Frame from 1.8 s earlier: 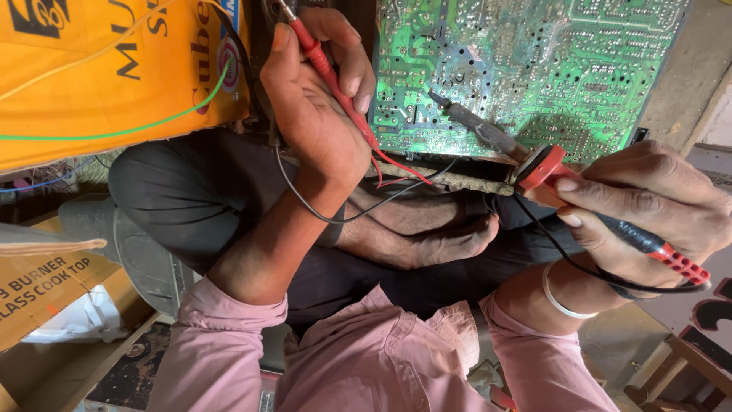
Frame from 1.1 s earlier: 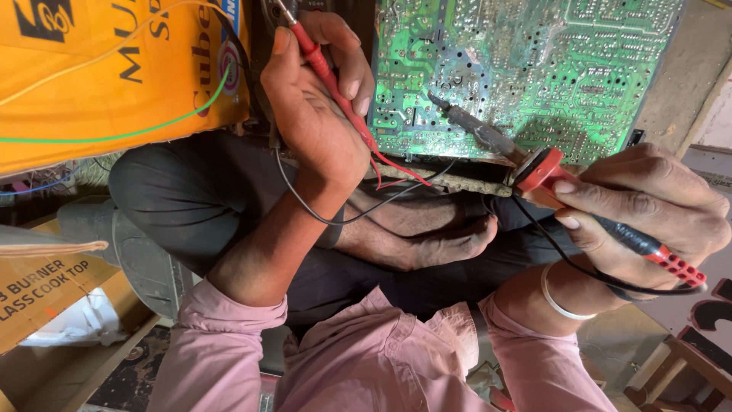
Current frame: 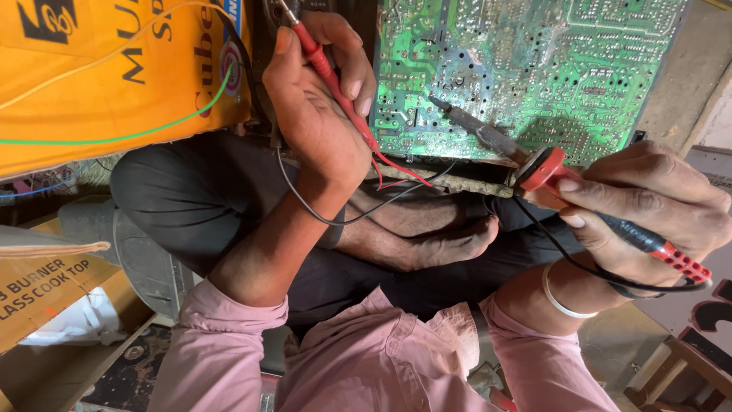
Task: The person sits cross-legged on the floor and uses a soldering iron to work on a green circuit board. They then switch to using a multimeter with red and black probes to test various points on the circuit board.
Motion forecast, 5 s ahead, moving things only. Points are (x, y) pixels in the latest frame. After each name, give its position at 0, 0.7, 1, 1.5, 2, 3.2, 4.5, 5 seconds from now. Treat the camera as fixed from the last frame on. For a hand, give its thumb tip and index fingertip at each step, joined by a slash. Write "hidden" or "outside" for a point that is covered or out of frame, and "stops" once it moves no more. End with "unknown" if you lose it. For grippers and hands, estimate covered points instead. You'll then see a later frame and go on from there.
red and black soldering iron: (555, 181) (553, 181) (554, 180) (559, 176) (570, 168) (703, 128) (600, 101) (598, 101)
black multimeter probe: (273, 122) (272, 122) (273, 123) (272, 123) (274, 122) (296, 6) stops
right hand: (553, 213)/(571, 182) (551, 208)/(569, 177) (554, 210)/(573, 179) (557, 208)/(577, 176) (581, 193)/(592, 160) outside (640, 126)/(623, 107) (657, 116)/(621, 111)

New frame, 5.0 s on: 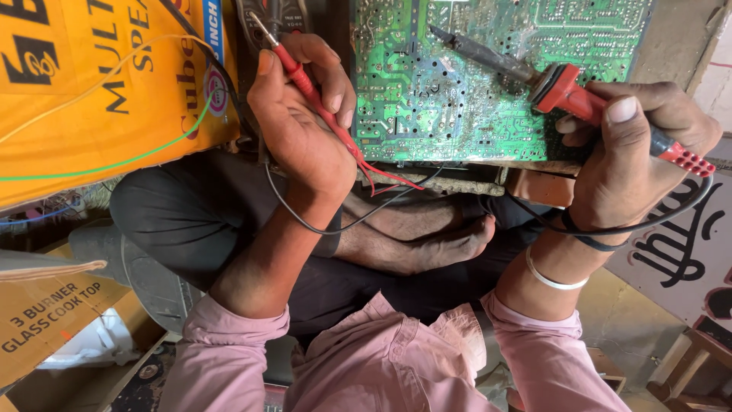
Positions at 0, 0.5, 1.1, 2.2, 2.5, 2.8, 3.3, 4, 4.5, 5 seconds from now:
red and black soldering iron: (571, 97) (574, 92) (579, 83) (582, 80) stops
left hand: (258, 58)/(330, 72) (258, 58)/(332, 72) (257, 56)/(328, 70) (254, 55)/(330, 70) (255, 53)/(331, 67) (255, 55)/(331, 70) (244, 59)/(328, 70) (240, 58)/(328, 69) (240, 57)/(326, 68) (248, 56)/(325, 68)
right hand: (625, 109)/(596, 105) (642, 109)/(593, 101) (646, 100)/(597, 91) (645, 97)/(600, 94) (649, 98)/(601, 90) (648, 98)/(602, 87) (649, 98)/(599, 91) (646, 99)/(600, 86) (652, 95)/(603, 86) (653, 94)/(604, 84)

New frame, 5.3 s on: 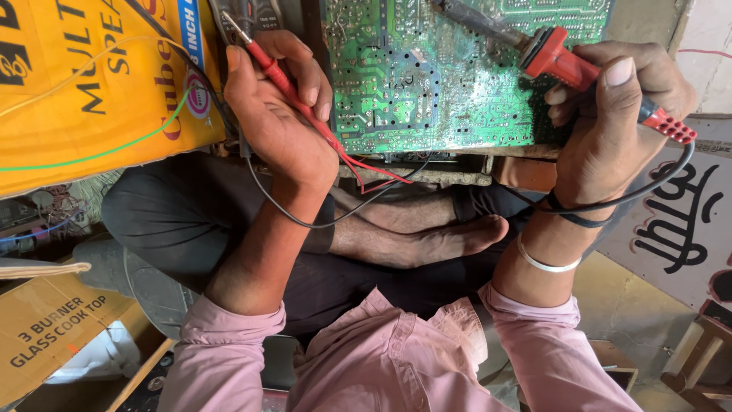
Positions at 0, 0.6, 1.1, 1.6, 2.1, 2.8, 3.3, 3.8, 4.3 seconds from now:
red and black soldering iron: (557, 62) (546, 81) (557, 78) (551, 80) (551, 82) (702, 46) outside outside outside
black multimeter probe: (242, 22) (243, 27) (244, 135) (243, 137) (244, 139) (244, 18) (242, 12) (239, 20) (237, 30)
left hand: (223, 57)/(302, 66) (224, 54)/(304, 66) (225, 57)/(304, 68) (224, 57)/(304, 68) (225, 59)/(302, 67) (223, 48)/(291, 49) (224, 47)/(291, 50) (220, 48)/(292, 51) (225, 46)/(297, 56)
right hand: (623, 75)/(577, 70) (616, 88)/(573, 86) (634, 85)/(584, 95) (628, 85)/(576, 95) (634, 84)/(578, 91) outside/(701, 87) outside (731, 51)/outside (663, 73)/outside

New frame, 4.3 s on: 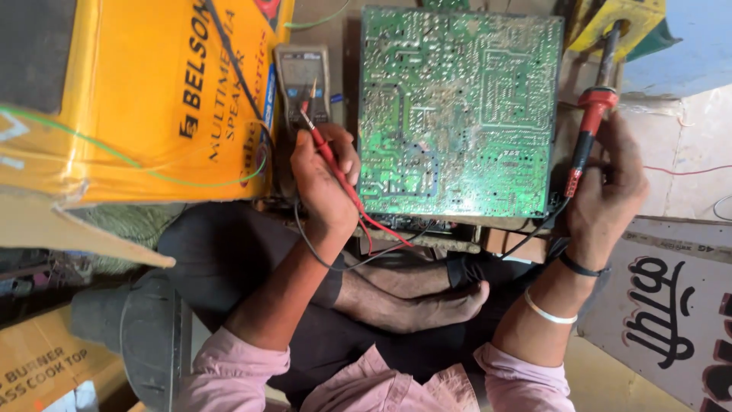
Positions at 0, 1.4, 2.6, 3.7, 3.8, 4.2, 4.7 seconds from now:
red multimeter probe: (333, 162) (363, 223) (538, 177) (491, 203) stops
black multimeter probe: (308, 124) (326, 166) (332, 165) (369, 197) (369, 198) (368, 198) (362, 197)
left hand: (298, 133)/(344, 142) (309, 191)/(367, 177) (362, 150)/(355, 124) (404, 177)/(408, 170) (405, 176)/(407, 171) (404, 175)/(407, 168) (397, 176)/(399, 175)
right hand: (599, 168)/(617, 115) (402, 265)/(395, 231) (556, 196)/(546, 176) (489, 194)/(468, 177) (490, 192)/(470, 175) (489, 191)/(468, 174) (491, 196)/(469, 181)

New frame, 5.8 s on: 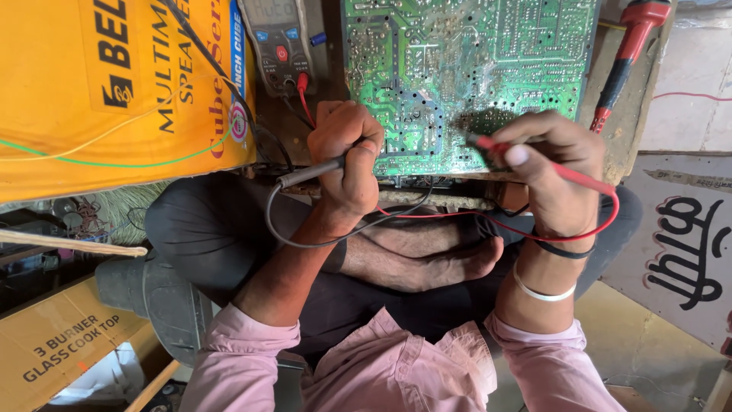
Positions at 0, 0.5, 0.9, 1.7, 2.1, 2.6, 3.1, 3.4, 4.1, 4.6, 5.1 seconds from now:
red multimeter probe: (535, 161) (536, 208) (533, 208) (535, 182) (511, 167) (493, 163) (500, 173) (501, 175) (556, 170) (541, 163) (544, 161)
black multimeter probe: (321, 169) (324, 171) (327, 171) (329, 173) (330, 171) (335, 172) (356, 177) (347, 179) (340, 182) (343, 191) (344, 192)
left hand: (369, 146)/(362, 154) (370, 148)/(363, 156) (374, 150)/(367, 158) (374, 148)/(368, 157) (375, 147)/(369, 158) (378, 146)/(370, 157) (386, 152)/(383, 157) (387, 149)/(376, 158) (378, 154)/(373, 157) (387, 143)/(378, 154) (386, 141)/(383, 148)
right hand: (524, 154)/(511, 148) (507, 211)/(511, 196) (485, 200)/(489, 187) (524, 184)/(513, 139) (491, 151)/(511, 138) (466, 149)/(483, 146) (474, 154)/(488, 150) (476, 157)/(489, 151) (536, 149)/(544, 144) (525, 145)/(535, 143) (527, 147)/(536, 145)

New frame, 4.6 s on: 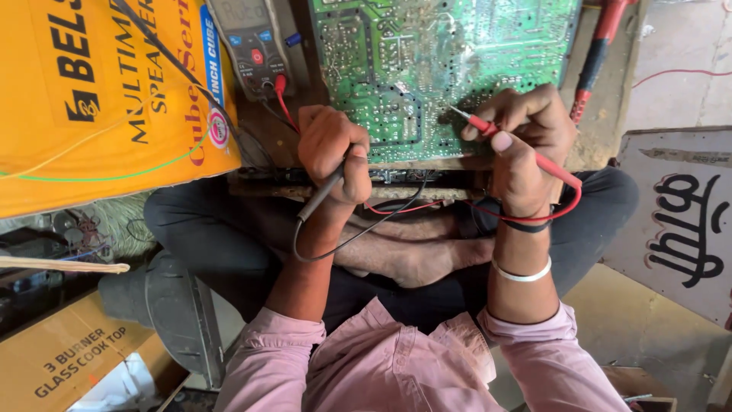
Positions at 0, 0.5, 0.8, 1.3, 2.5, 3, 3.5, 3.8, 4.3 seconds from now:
red multimeter probe: (517, 148) (520, 146) (520, 151) (530, 188) (458, 168) (456, 168) (456, 168) (456, 168) (464, 171)
black multimeter probe: (325, 190) (326, 191) (329, 189) (330, 188) (345, 183) stops
left hand: (363, 140)/(358, 151) (363, 138)/(362, 145) (364, 136)/(362, 144) (361, 139)/(360, 151) (382, 152)/(379, 149) (378, 152)/(378, 151) (376, 153)/(377, 149) (379, 153)/(377, 150) (383, 152)/(384, 147)
right hand: (499, 131)/(511, 129) (501, 133)/(512, 131) (501, 136)/(513, 132) (509, 185)/(512, 177) (432, 156)/(420, 145) (430, 155)/(423, 146) (429, 156)/(424, 147) (429, 155)/(424, 146) (436, 157)/(432, 146)

